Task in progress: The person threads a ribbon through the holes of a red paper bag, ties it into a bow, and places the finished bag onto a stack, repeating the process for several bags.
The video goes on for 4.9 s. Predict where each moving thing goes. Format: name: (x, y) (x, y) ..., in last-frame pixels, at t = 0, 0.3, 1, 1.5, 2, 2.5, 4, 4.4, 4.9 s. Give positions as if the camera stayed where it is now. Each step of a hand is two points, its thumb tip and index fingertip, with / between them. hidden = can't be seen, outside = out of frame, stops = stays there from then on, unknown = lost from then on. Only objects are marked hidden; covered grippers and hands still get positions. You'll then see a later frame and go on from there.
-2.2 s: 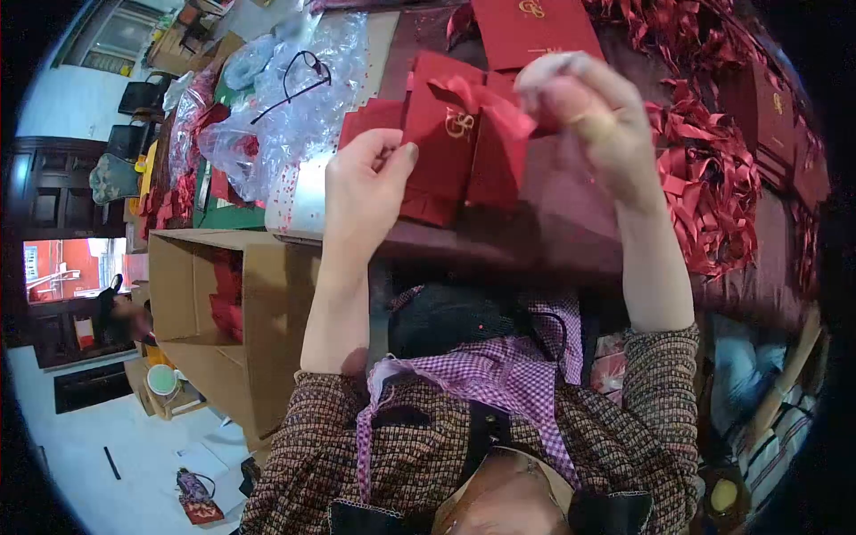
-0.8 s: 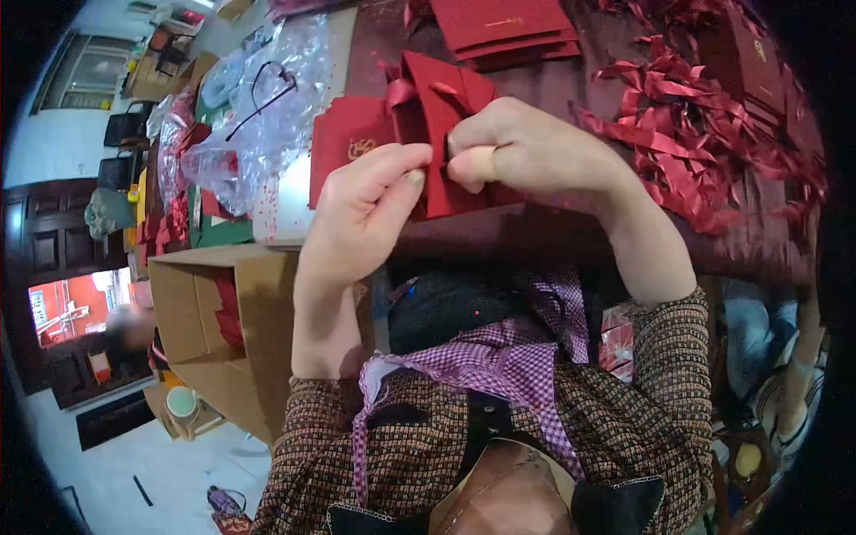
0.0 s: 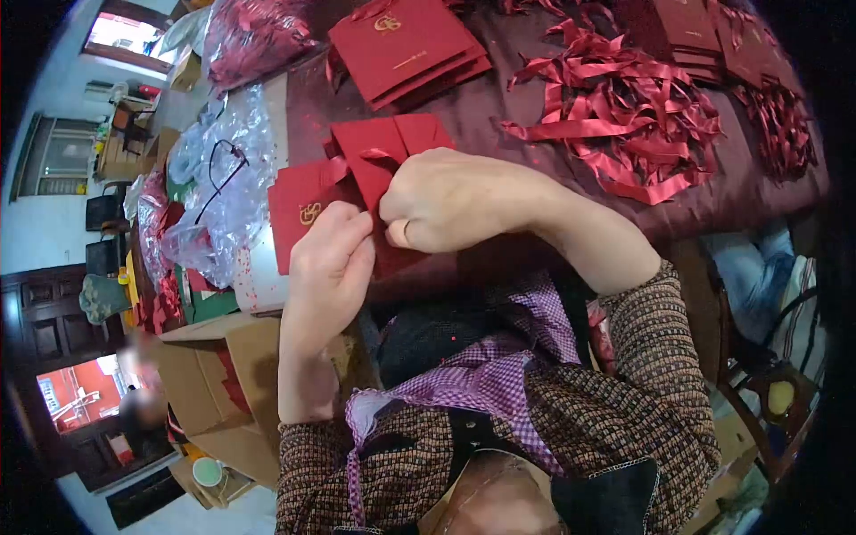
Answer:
red paper bag with gold logo: (399, 181) (379, 183) (384, 172) (413, 201) (400, 265) (401, 272) (385, 276) (399, 215) (388, 208)
red satin ribbon: (380, 158) (371, 156) (372, 143) (418, 230) (366, 241) (387, 254) (361, 249) (302, 219) (316, 220)
left hand: (363, 237)/(368, 221) (358, 234)/(360, 223) (360, 230)/(361, 211) (360, 229)/(362, 220) (304, 217)/(316, 218) (335, 192)/(368, 183) (349, 293)/(319, 243) (325, 237)/(316, 226) (317, 209)/(327, 198)
right hand: (404, 228)/(420, 222) (396, 216)/(414, 212) (392, 218)/(406, 212) (388, 197)/(380, 174) (392, 244)/(396, 231) (388, 264)/(383, 240) (369, 227)/(372, 230) (382, 141)/(359, 135) (506, 129)/(507, 118)

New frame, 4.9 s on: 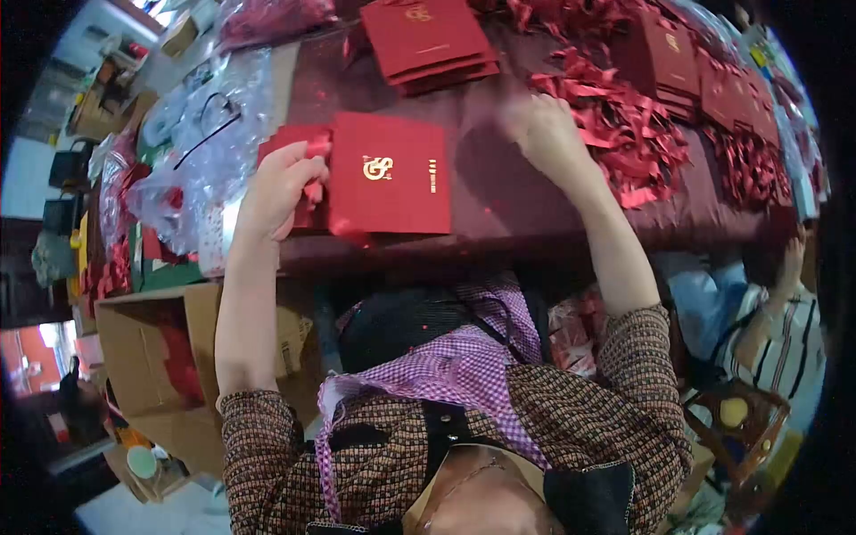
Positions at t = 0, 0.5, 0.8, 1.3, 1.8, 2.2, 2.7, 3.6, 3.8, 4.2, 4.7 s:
red paper bag with gold logo: (389, 174) (387, 177) (394, 177) (398, 178) (393, 170) (395, 173) (408, 181) (423, 190) (423, 207) (423, 194) (425, 193)
red satin ribbon: (316, 174) (343, 229) (349, 227) (351, 232) (341, 228) (346, 233) (367, 246) (381, 258) (357, 261) (359, 230) (358, 244)
red satin ribbon: hidden (522, 116) (499, 127) (499, 128) (504, 128) (501, 132) (500, 126) (424, 145) (444, 161) (352, 140) (412, 142)
left hand: (320, 162)/(331, 154) (315, 157)/(310, 156) (340, 157)/(336, 154) (350, 162)/(345, 142) (346, 155)/(349, 133) (349, 157)/(353, 132) (359, 164)/(361, 138) (370, 150)/(376, 149) (368, 147)/(374, 156) (273, 137)/(276, 135) (348, 218)/(347, 193)
right hand: (507, 125)/(508, 117) (443, 123)/(436, 105) (374, 138)/(372, 129) (378, 140)/(384, 135) (384, 135)/(390, 127) (383, 134)/(388, 127) (382, 141)/(394, 135) (400, 116)/(381, 101) (404, 130)/(389, 126) (413, 121)/(400, 117) (408, 119)/(397, 116)

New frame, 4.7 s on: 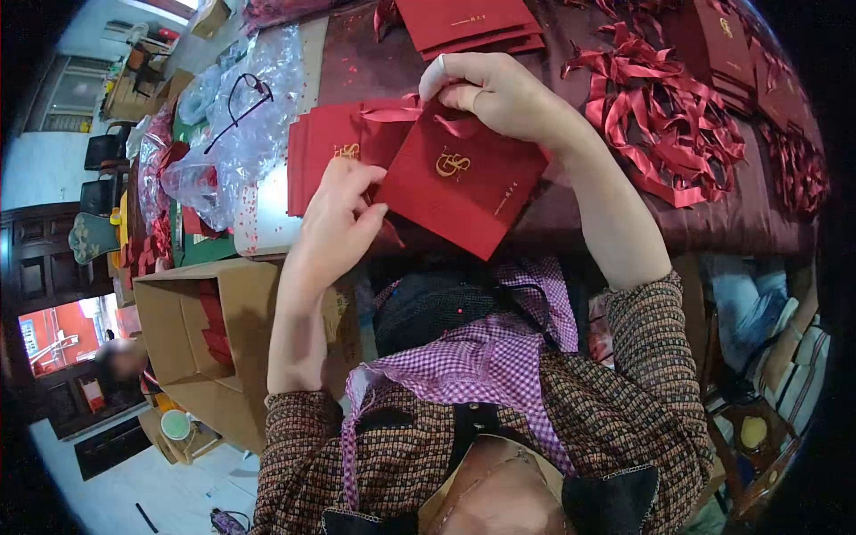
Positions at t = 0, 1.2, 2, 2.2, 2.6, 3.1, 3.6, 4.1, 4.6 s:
red paper bag with gold logo: (463, 179) (365, 167) (401, 133) (408, 133) (406, 135) (414, 133) (425, 134) (422, 148) (442, 247)
red satin ribbon: (391, 233) hidden (369, 218) (381, 214) (383, 215) (386, 214) hidden hidden hidden
red satin ribbon: (448, 124) (410, 97) (372, 105) (386, 106) (387, 105) (392, 102) (398, 108) (404, 109) (446, 253)
left hand: (380, 205)/(379, 178) (305, 176)/(308, 177) (348, 159)/(351, 147) (362, 165)/(360, 141) (368, 175)/(365, 145) (373, 170)/(368, 149) (390, 178)/(388, 161) (374, 184)/(377, 174) (380, 222)/(386, 215)
right hand: (443, 98)/(430, 95) (468, 72)/(443, 67) (412, 137)/(405, 127) (400, 156)/(399, 146) (396, 153)/(399, 146) (397, 159)/(406, 150) (408, 161)/(414, 157) (409, 182)/(414, 159) (430, 209)/(419, 205)

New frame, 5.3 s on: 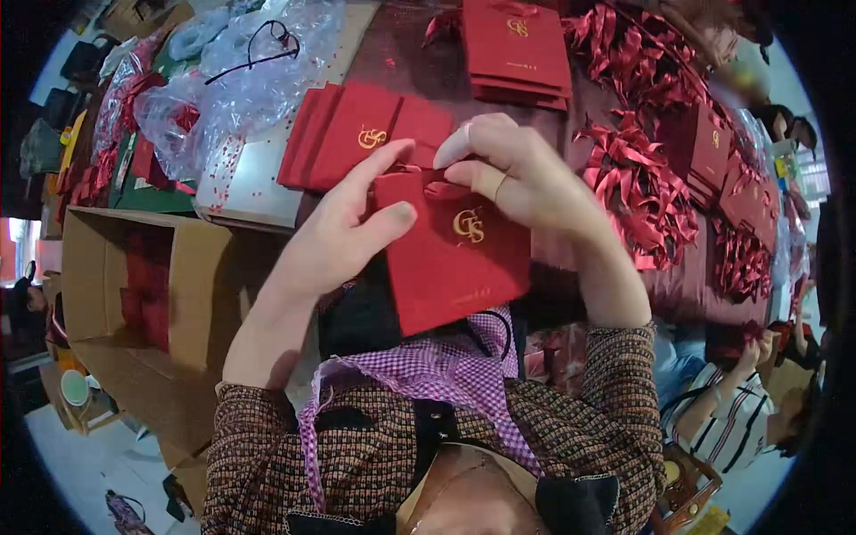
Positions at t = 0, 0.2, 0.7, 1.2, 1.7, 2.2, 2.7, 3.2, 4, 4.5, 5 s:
red paper bag with gold logo: (457, 250) (419, 220) outside (511, 40) (519, 42) stops
red paper bag with gold logo: (381, 134) (381, 134) (381, 134) (381, 134) (381, 134) (431, 170) (428, 174) (433, 184) (436, 189) (474, 207) (480, 206)
red satin ribbon: (444, 191) (401, 135) outside (515, 9) hidden hidden hidden hidden hidden (523, 2) (523, 2)
red satin ribbon: hidden hidden hidden hidden hidden (593, 146) (568, 179) (550, 180) (553, 182) (579, 179) (590, 180)
left hand: (397, 203)/(403, 160) (358, 154)/(371, 134) (262, 128)/(264, 110) (346, 130)/(317, 111) (388, 132)/(367, 118) (392, 146)/(388, 134) (392, 158)/(387, 136) (398, 165)/(393, 140) (409, 169)/(405, 141) (427, 179)/(431, 149) (418, 180)/(428, 164)
right hand: (455, 177)/(449, 156) (460, 295)/(416, 173) (575, 0)/outside (525, 78)/(520, 39) (613, 165)/(613, 150) (588, 142)/(587, 133) (466, 150)/(466, 137) (437, 160)/(435, 144) (439, 159)/(449, 151) (455, 161)/(465, 157) (471, 187)/(479, 154)

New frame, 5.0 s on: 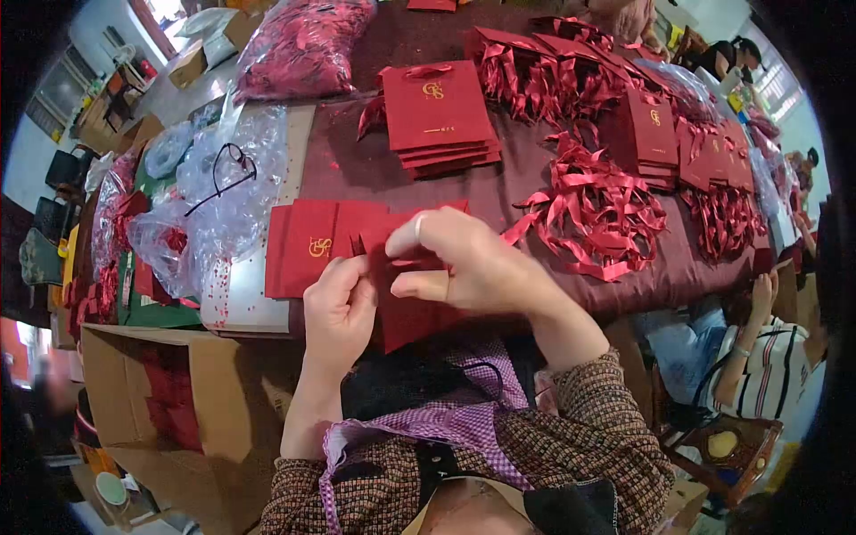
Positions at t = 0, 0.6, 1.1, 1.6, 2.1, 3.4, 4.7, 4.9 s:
red paper bag with gold logo: (421, 288) (430, 325) (434, 293) (393, 265) (383, 252) (409, 246) (423, 236) (420, 232)
red satin ribbon: (515, 230) (391, 293) (446, 267) (404, 248) (423, 276) (397, 232) (401, 227) (389, 223)
left hand: (367, 279)/(371, 264) (355, 278)/(359, 279) (386, 288)/(381, 278) (348, 259)/(346, 264) (334, 243)/(337, 250) (373, 275)/(368, 253) (391, 296)/(392, 274) (385, 294)/(393, 276)
right hand: (403, 278)/(399, 251) (436, 282)/(430, 280) (436, 230)/(428, 227) (484, 298)/(450, 303) (502, 323)/(485, 319) (411, 279)/(411, 263) (416, 280)/(416, 267) (421, 283)/(422, 269)

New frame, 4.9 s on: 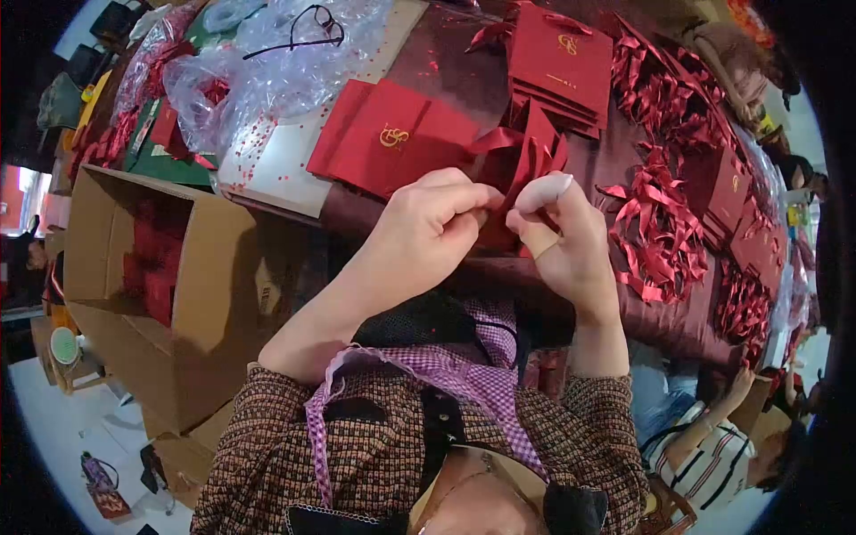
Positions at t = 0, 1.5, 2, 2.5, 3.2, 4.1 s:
red paper bag with gold logo: (522, 167) (489, 290) (481, 174) (480, 188) (481, 197) (491, 213)
red satin ribbon: (515, 142) (505, 209) (421, 119) (410, 119) (423, 113) (441, 131)
red satin ribbon: hidden hidden (614, 198) (624, 198) (610, 257) (614, 258)
left hand: (473, 215)/(491, 199) (496, 242)/(503, 203) (432, 147)/(431, 145) (372, 103)/(357, 85) (453, 158)/(453, 144) (460, 171)/(462, 152)
right hand: (512, 219)/(526, 206) (556, 234)/(532, 230) (600, 205)/(616, 198) (617, 202)/(625, 190) (496, 161)/(499, 154) (497, 174)/(501, 169)

